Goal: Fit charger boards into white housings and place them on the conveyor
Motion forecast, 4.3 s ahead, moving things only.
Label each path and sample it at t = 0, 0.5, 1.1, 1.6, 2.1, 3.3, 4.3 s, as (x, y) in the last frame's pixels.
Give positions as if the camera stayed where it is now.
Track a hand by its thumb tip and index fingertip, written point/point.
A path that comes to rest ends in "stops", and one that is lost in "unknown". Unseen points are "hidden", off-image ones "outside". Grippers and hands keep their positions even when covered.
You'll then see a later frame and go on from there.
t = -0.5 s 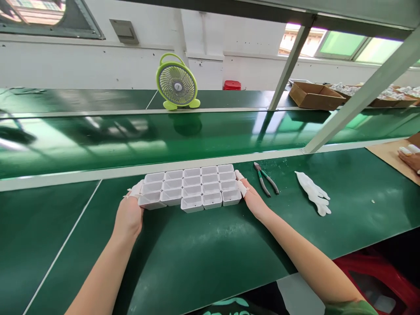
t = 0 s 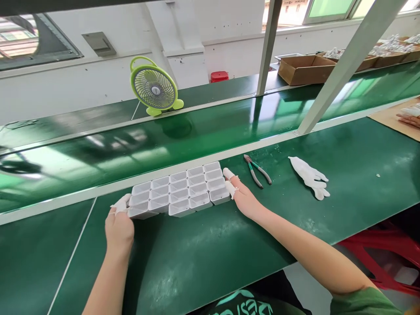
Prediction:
left hand: (127, 203)/(135, 199) (130, 205)/(135, 197) (137, 202)/(131, 189) (207, 236)/(209, 234) (203, 228)/(205, 227) (200, 232)/(202, 231) (129, 200)/(128, 191)
right hand: (224, 180)/(223, 167) (226, 181)/(225, 167) (223, 190)/(218, 169) (205, 153)/(202, 159) (196, 163)/(201, 164) (193, 156)/(195, 163) (229, 180)/(227, 169)

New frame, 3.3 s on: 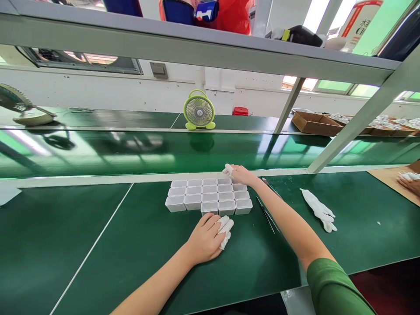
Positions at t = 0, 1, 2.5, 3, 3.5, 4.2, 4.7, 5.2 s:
left hand: (224, 234)/(224, 235) (169, 192)/(168, 185) (170, 194)/(165, 187) unknown
right hand: (226, 169)/(224, 176) (255, 195)/(251, 186) (243, 213)/(245, 208) (245, 213)/(246, 209) (245, 213)/(245, 208) (245, 213)/(246, 210) (245, 213)/(249, 213) (243, 213)/(250, 212)

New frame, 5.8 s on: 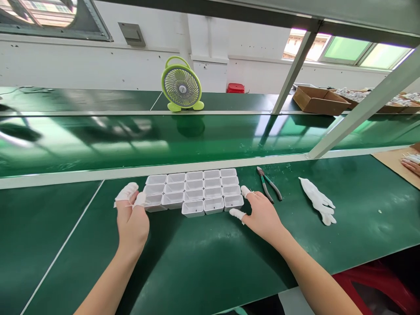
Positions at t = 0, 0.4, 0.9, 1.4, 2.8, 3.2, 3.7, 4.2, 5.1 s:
left hand: (143, 194)/(136, 184) (197, 221)/(202, 208) (202, 224)/(208, 214) (202, 225)/(208, 215) (202, 230)/(206, 227) (203, 230)/(212, 219) stops
right hand: (235, 209)/(241, 203) (225, 214)/(227, 197) (216, 213)/(215, 194) (215, 214)/(214, 198) (244, 200)/(237, 191) (237, 201)/(234, 195) (234, 201)/(232, 193) (235, 201)/(233, 187) (234, 202)/(231, 194)

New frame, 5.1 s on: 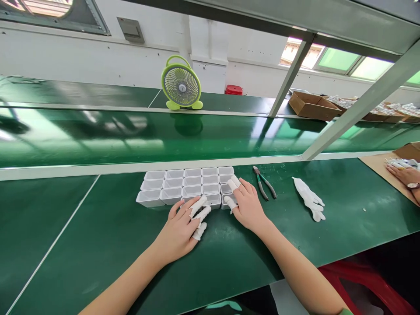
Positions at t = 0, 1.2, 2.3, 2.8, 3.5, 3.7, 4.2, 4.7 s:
white plastic housing: (226, 179) (227, 178) (256, 171) (254, 174) (246, 177) (241, 179) (227, 180) (227, 179)
left hand: (201, 223)/(209, 213) (200, 221)/(207, 211) (198, 222)/(209, 211) (196, 223)/(207, 212) (198, 221)/(207, 211) (199, 222)/(206, 212) (199, 222)/(206, 211) (188, 214)/(195, 203)
right hand: (230, 199)/(228, 191) (235, 194)/(230, 182) (264, 175)/(257, 175) (263, 178)/(255, 178) (258, 188)/(252, 186) (253, 189)/(248, 192) (248, 194)/(238, 191) (248, 196)/(236, 192)

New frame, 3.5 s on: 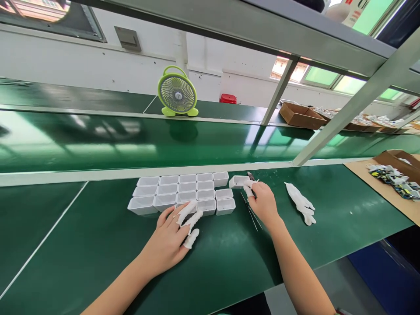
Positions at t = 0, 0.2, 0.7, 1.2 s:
white plastic housing: (240, 182) (235, 185) (222, 185) (222, 184)
left hand: (192, 228)/(201, 216) (193, 228)/(201, 218) (192, 229)/(200, 217) (182, 220)/(189, 209)
right hand: (252, 193)/(245, 191) (247, 195)/(241, 197) (241, 199)/(233, 197) (242, 201)/(230, 198)

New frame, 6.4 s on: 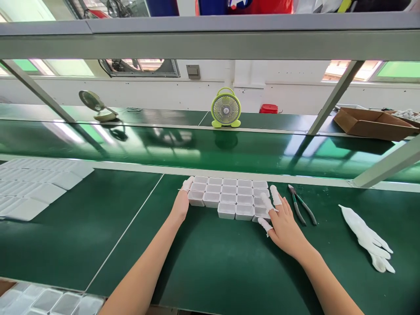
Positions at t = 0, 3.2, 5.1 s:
right hand: (265, 218)/(260, 210) (244, 218)/(244, 192) (259, 229)/(261, 206)

